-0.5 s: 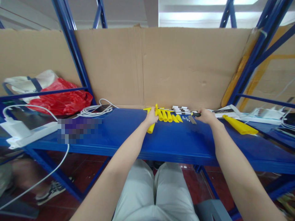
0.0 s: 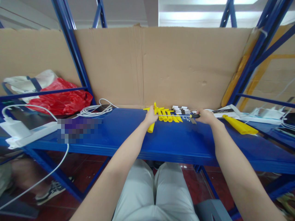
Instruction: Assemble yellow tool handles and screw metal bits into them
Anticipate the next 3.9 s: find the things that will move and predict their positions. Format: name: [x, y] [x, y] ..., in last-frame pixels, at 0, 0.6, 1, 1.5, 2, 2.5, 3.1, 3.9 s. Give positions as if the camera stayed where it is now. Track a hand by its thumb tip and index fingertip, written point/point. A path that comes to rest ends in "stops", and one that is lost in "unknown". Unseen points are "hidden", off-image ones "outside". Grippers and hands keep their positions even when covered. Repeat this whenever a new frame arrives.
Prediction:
black and yellow screwdriver: [190, 116] [172, 123] stops
yellow T-shaped scraper handle: [153, 120] [160, 118] [167, 116] [168, 116] [168, 116] [168, 115] [165, 119] [161, 119]
thin metal scraper blade: hidden hidden hidden hidden hidden hidden [177, 113] [192, 118]
left hand: [156, 116]/[156, 107] [162, 117]/[166, 107] [166, 120]/[173, 110] [165, 119]/[173, 110] [166, 119]/[173, 109] [168, 118]/[173, 109] [169, 119]/[173, 108] [167, 115]/[167, 105]
right hand: [194, 118]/[195, 116] [178, 127]/[176, 125] [173, 113]/[173, 114] [173, 111]/[176, 113] [173, 111]/[176, 113] [173, 110]/[176, 112] [175, 113]/[176, 113] [191, 121]/[191, 122]

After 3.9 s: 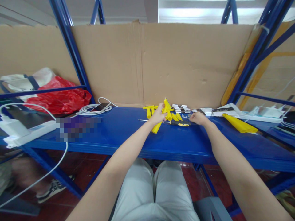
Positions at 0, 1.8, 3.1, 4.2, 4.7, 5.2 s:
yellow T-shaped scraper handle: [161, 118] [175, 115] [164, 116] stops
left hand: [167, 114]/[167, 104] [181, 110]/[180, 104] [164, 118]/[175, 114] [166, 119]/[174, 113] [168, 119]/[178, 115] [166, 118]/[175, 113]
right hand: [191, 120]/[191, 121] [193, 112]/[190, 111] [177, 114]/[177, 117] [181, 114]/[177, 108] [181, 115]/[175, 112] unknown

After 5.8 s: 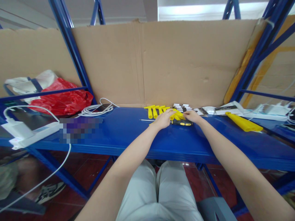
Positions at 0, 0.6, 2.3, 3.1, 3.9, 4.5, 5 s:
yellow T-shaped scraper handle: [168, 117] [171, 114] [145, 110] stops
yellow T-shaped scraper handle: hidden hidden hidden hidden [202, 86] [171, 107] [170, 108]
black and white packaging card: hidden hidden hidden hidden [205, 77] [167, 101] [166, 101]
small yellow clamp plate: [181, 115] [183, 106] [181, 116] stops
left hand: [168, 118]/[177, 112] [169, 118]/[175, 107] [148, 116]/[148, 113] [153, 113]/[155, 107] [162, 110]/[160, 102] [164, 108]/[163, 105] [160, 106]/[157, 104]
right hand: [183, 115]/[180, 115] [184, 105]/[183, 104] [201, 118]/[200, 114] [228, 119]/[234, 115] [198, 96]/[200, 91] [175, 112]/[171, 107] [173, 113]/[171, 107]

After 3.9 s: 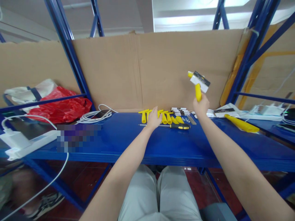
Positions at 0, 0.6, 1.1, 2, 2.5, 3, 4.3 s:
yellow T-shaped scraper handle: [198, 90] [169, 111] [168, 112] [162, 112] [155, 111] [155, 111] [150, 113]
black and white packaging card: [201, 81] [165, 105] [164, 106] [165, 109] [164, 109] [165, 109] [203, 113]
left hand: [160, 114]/[158, 106] [162, 112]/[161, 110] [158, 110]/[155, 109] [163, 110]/[164, 111] [155, 103]/[158, 105] [156, 103]/[160, 104] [153, 110]/[152, 108]
right hand: [194, 99]/[197, 94] [173, 116]/[169, 111] [171, 116]/[169, 110] [165, 116]/[167, 107] [168, 109]/[172, 113] [169, 108]/[174, 115] [201, 115]/[199, 113]

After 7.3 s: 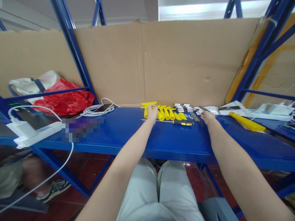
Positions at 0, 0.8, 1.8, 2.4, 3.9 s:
black and yellow screwdriver: [174, 122] [174, 122] [174, 122] [175, 122] [197, 99]
yellow T-shaped scraper handle: [154, 109] [159, 114] [161, 116] [160, 117] [156, 116]
left hand: [157, 107]/[156, 104] [161, 109]/[158, 105] [165, 111]/[165, 108] [166, 113]/[165, 112] [161, 112]/[161, 110]

